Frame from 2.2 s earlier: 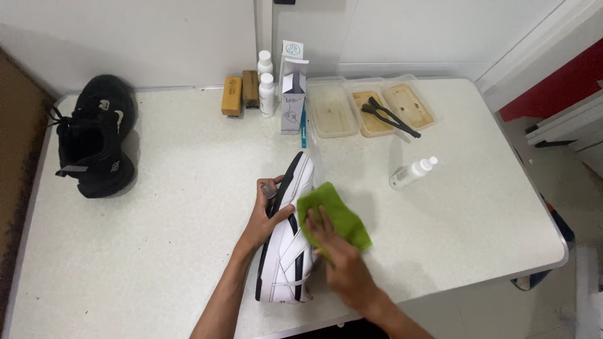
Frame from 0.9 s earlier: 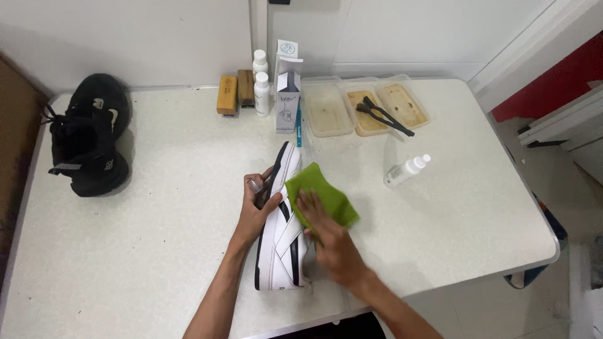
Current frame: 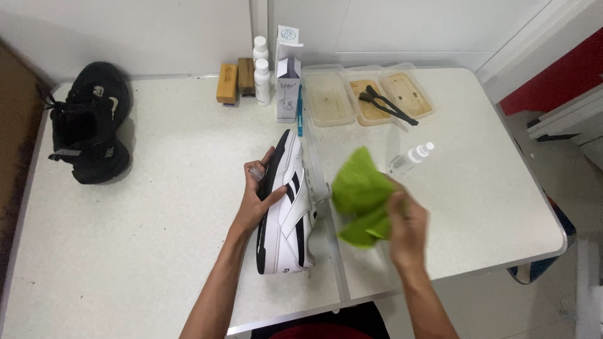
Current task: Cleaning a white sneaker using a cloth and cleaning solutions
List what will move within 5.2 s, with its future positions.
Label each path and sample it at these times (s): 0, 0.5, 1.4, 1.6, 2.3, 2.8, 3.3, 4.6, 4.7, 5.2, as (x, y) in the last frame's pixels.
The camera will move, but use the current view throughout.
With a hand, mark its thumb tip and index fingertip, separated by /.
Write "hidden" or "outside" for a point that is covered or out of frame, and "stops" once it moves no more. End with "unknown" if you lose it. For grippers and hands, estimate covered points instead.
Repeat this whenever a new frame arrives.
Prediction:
white sneaker with black stripes: (285, 205) (278, 195) (285, 201) (286, 200) (285, 201) (292, 192) stops
green cloth: (363, 198) (308, 199) (362, 252) (346, 202) (319, 220) (293, 248) (318, 278) (331, 276) (334, 257) (324, 256)
right hand: (399, 195)/(380, 178) (277, 240)/(270, 216) (391, 222)/(369, 224) (372, 194)/(354, 183) (305, 219)/(310, 198) (280, 231)/(284, 215) (314, 279)/(306, 256) (312, 275)/(316, 250) (314, 249)/(320, 226) (313, 257)/(308, 242)

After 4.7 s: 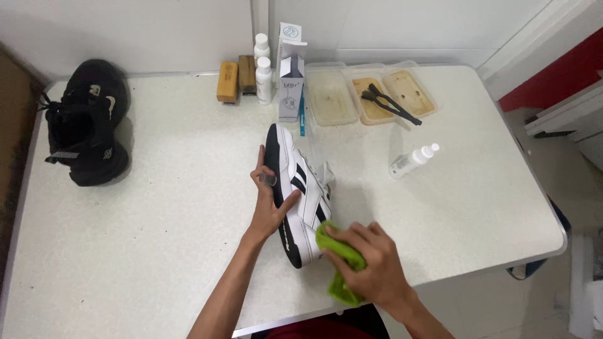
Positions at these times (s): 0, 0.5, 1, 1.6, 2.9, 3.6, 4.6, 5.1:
white sneaker with black stripes: (300, 195) (299, 195) (298, 200) (292, 200) stops
green cloth: (341, 261) (330, 259) (348, 271) (314, 232) (320, 236) (342, 235) (338, 240) (336, 206)
right hand: (320, 252)/(327, 229) (318, 260)/(314, 244) (342, 268)/(334, 254) (294, 241)/(286, 226) (293, 261)/(283, 256) (337, 228)/(324, 215) (304, 265)/(299, 264) (321, 196)/(310, 197)

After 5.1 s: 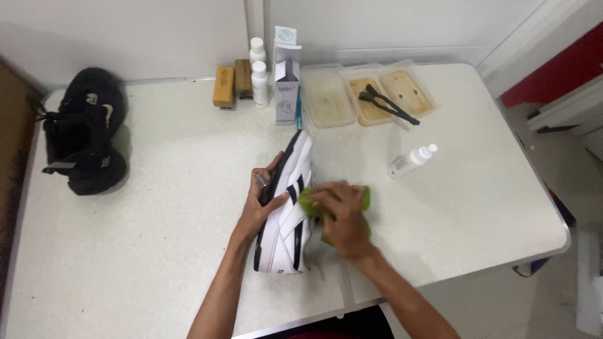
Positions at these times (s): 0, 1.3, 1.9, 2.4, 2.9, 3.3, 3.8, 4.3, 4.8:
green cloth: (333, 209) (320, 236) (332, 216) (332, 244) (338, 222) (346, 240) (335, 211) (340, 203) (339, 182)
right hand: (317, 200)/(306, 201) (288, 249)/(283, 256) (315, 208)/(304, 205) (328, 204)/(321, 208) (317, 201)/(315, 205) (335, 204)/(332, 208) (307, 205)/(303, 208) (345, 174)/(342, 163) (342, 178)/(342, 162)

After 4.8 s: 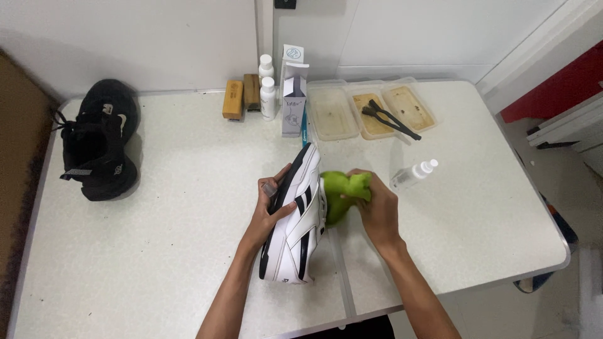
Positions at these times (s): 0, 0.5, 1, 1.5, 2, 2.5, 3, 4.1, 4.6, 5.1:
green cloth: (342, 194) (328, 193) (361, 197) (331, 183) (339, 212) (356, 218) stops
small clear spray bottle with white nozzle: (414, 175) (414, 175) (414, 175) (414, 175) (414, 175) (414, 175) (417, 175) (376, 217) (377, 216) (376, 221)
right hand: (345, 190)/(346, 175) (330, 196)/(317, 192) (372, 179)/(368, 168) (332, 178)/(326, 172) (337, 210)/(332, 202) (399, 179)/(417, 174) (397, 178)/(439, 161) (360, 213)/(373, 202) (360, 212)/(373, 200) (360, 218)/(372, 206)

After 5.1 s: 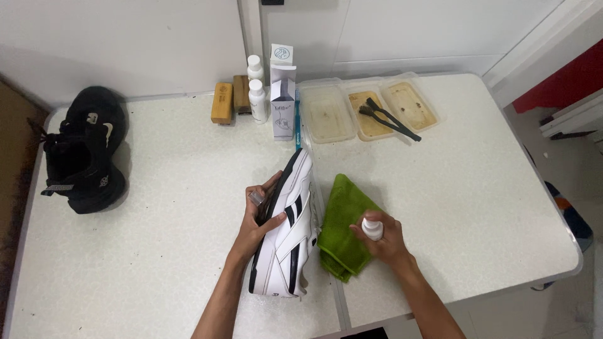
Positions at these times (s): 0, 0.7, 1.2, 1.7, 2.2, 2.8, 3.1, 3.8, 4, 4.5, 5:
green cloth: (347, 227) (347, 227) (347, 227) (347, 227) (338, 210) (316, 198) (314, 229) (339, 211) (295, 197) (312, 216) (329, 217)
small clear spray bottle with white nozzle: (372, 229) (392, 211) (424, 184) stops
left hand: (287, 214)/(264, 196) (287, 214)/(265, 196) (288, 214)/(266, 197) (286, 212)/(266, 199) (278, 203)/(266, 198) (279, 203)/(265, 198) (275, 205)/(265, 200) (280, 203)/(264, 198) (281, 203)/(265, 197) (283, 204)/(267, 199) (278, 201)/(267, 199)
right hand: (356, 225)/(367, 213) (372, 205)/(377, 207) (400, 187)/(428, 170) (362, 211)/(378, 185) (342, 185)/(344, 179) (290, 202)/(292, 178) (296, 248)/(285, 231) (333, 177)/(332, 167) (292, 206)/(295, 195) (312, 224)/(309, 221) (315, 183)/(314, 175)

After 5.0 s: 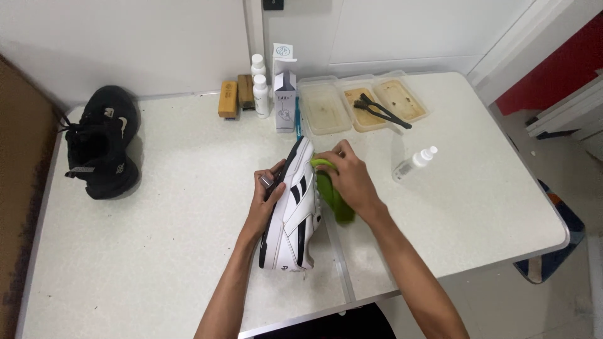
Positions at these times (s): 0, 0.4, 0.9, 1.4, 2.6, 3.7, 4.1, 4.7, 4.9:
green cloth: (332, 190) (327, 198) (336, 193) (327, 188) (322, 179) (324, 199) (326, 215) (354, 207) (354, 205)
left hand: (284, 181)/(273, 180) (284, 181)/(273, 179) (290, 190)/(274, 181) (242, 187)/(273, 181) (235, 196)/(275, 179) (291, 187)/(274, 180) (292, 188)/(273, 180) stops
right hand: (317, 165)/(316, 158) (311, 187)/(309, 187) (331, 155)/(327, 156) (284, 201)/(278, 199) (286, 206)/(278, 200) (277, 226)/(279, 225) (302, 195)/(297, 195) (351, 185)/(360, 152) (357, 215)/(360, 165)

